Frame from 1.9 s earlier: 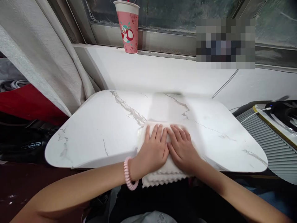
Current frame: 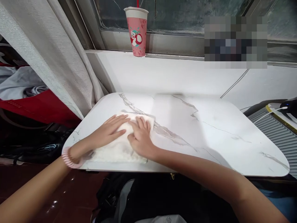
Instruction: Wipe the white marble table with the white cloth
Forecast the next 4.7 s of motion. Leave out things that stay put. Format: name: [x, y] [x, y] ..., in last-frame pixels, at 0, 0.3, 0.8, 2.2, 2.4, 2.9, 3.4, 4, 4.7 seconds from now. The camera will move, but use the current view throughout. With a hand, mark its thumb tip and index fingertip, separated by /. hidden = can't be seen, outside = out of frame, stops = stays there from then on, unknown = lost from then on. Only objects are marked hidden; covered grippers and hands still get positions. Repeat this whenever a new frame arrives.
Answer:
white cloth: [123, 140] [116, 128] [130, 104] [113, 156] [117, 140] [152, 106] [158, 124] [175, 124] [175, 111]
left hand: [126, 131]/[131, 120] [117, 115]/[121, 111] [128, 93]/[131, 92] [108, 143]/[111, 132] [114, 127]/[115, 119] [150, 98]/[150, 94] [157, 115]/[157, 108] [176, 114]/[175, 106] [176, 103]/[174, 98]
right hand: [130, 134]/[128, 122] [120, 120]/[120, 111] [133, 96]/[132, 94] [115, 146]/[114, 134] [119, 129]/[117, 122] [156, 100]/[153, 95] [163, 118]/[160, 111] [179, 115]/[174, 109] [178, 103]/[174, 98]

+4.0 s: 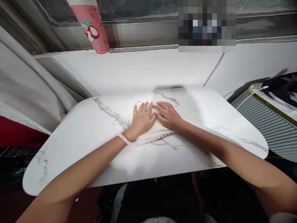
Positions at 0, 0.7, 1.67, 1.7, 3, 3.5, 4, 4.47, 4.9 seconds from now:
white cloth: [155, 123] [155, 108] [183, 127] [182, 125] [188, 112] [193, 152] [169, 117] [165, 101] [163, 109]
left hand: [154, 113]/[152, 103] [153, 101]/[152, 95] [189, 116]/[184, 107] [188, 114]/[183, 105] [190, 103]/[186, 97] [194, 140]/[193, 126] [169, 106]/[170, 99] [163, 92]/[165, 89] [161, 99]/[162, 94]
right hand: [157, 113]/[152, 107] [157, 100]/[153, 95] [190, 115]/[189, 103] [188, 113]/[188, 100] [191, 102]/[187, 96] [197, 139]/[192, 125] [173, 105]/[169, 100] [168, 91]/[165, 89] [165, 98]/[163, 95]

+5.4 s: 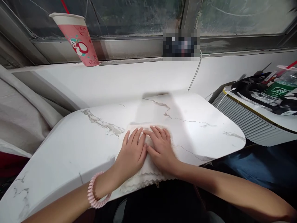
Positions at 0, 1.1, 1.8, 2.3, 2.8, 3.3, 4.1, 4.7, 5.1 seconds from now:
white cloth: [146, 159] [116, 114] [88, 178] [46, 176] [90, 124] [100, 133] [130, 130] [143, 112] [155, 127]
left hand: [144, 146]/[147, 134] [112, 104]/[116, 101] [85, 163]/[93, 146] [42, 161]/[55, 145] [87, 116]/[91, 111] [97, 125]/[101, 118] [125, 121]/[127, 115] [139, 105]/[140, 103] [152, 118]/[148, 111]
right hand: [149, 146]/[143, 133] [116, 105]/[116, 103] [85, 165]/[88, 147] [36, 168]/[47, 151] [88, 118]/[87, 113] [96, 129]/[97, 121] [129, 124]/[124, 118] [143, 107]/[138, 104] [155, 120]/[148, 115]

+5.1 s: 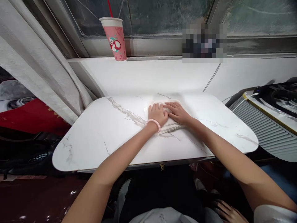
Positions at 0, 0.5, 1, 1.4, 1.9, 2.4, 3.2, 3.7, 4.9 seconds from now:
white cloth: [166, 119] [197, 138] [191, 113] [185, 107] [182, 103] [183, 107] [143, 127] [137, 107] [83, 142]
left hand: [164, 110]/[162, 104] [200, 130]/[192, 118] [194, 104]/[187, 99] [189, 98]/[183, 94] [184, 94]/[179, 91] [185, 99]/[178, 95] [143, 118]/[142, 109] [137, 97]/[138, 94] [81, 127]/[88, 122]
right hand: [167, 113]/[161, 107] [199, 124]/[191, 120] [193, 100]/[187, 99] [188, 95]/[184, 94] [183, 91]/[180, 90] [185, 95]/[180, 95] [146, 113]/[143, 108] [139, 94]/[137, 94] [83, 133]/[88, 121]

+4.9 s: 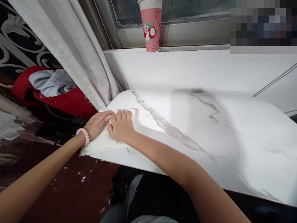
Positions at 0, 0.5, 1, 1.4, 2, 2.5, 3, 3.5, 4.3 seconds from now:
white cloth: [108, 132] [135, 103] [147, 106] [150, 121] [172, 125] [187, 109] [235, 123] [231, 146] [132, 114]
left hand: [108, 117]/[114, 113] [135, 93]/[137, 92] [147, 95]/[149, 93] [149, 110]/[150, 105] [172, 113]/[170, 108] [186, 98]/[184, 96] [238, 111]/[228, 103] [239, 135]/[231, 122] unknown
right hand: [109, 124]/[114, 113] [135, 97]/[137, 93] [149, 99]/[150, 95] [152, 115]/[152, 107] [176, 118]/[172, 110] [190, 102]/[186, 96] [242, 113]/[233, 105] [240, 137]/[236, 125] [134, 106]/[133, 101]

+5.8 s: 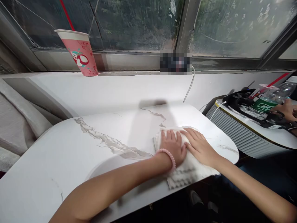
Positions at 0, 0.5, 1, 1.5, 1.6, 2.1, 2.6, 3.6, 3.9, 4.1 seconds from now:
white cloth: [187, 157] [147, 119] [146, 120] [151, 171] [151, 177] [133, 138] [123, 124] [63, 213] [76, 157] [77, 142]
left hand: [185, 145]/[177, 132] [145, 112]/[143, 107] [143, 114]/[140, 109] [150, 157]/[142, 143] [150, 162]/[145, 146] [132, 129]/[130, 117] [124, 115]/[123, 110] [66, 187]/[73, 163] [78, 144]/[85, 134] [79, 131]/[85, 124]
right hand: [184, 142]/[178, 131] [150, 109]/[149, 106] [146, 114]/[147, 108] [152, 154]/[148, 142] [151, 159]/[148, 145] [135, 127]/[133, 121] [126, 114]/[126, 111] [68, 192]/[74, 165] [78, 147]/[84, 135] [79, 134]/[86, 126]

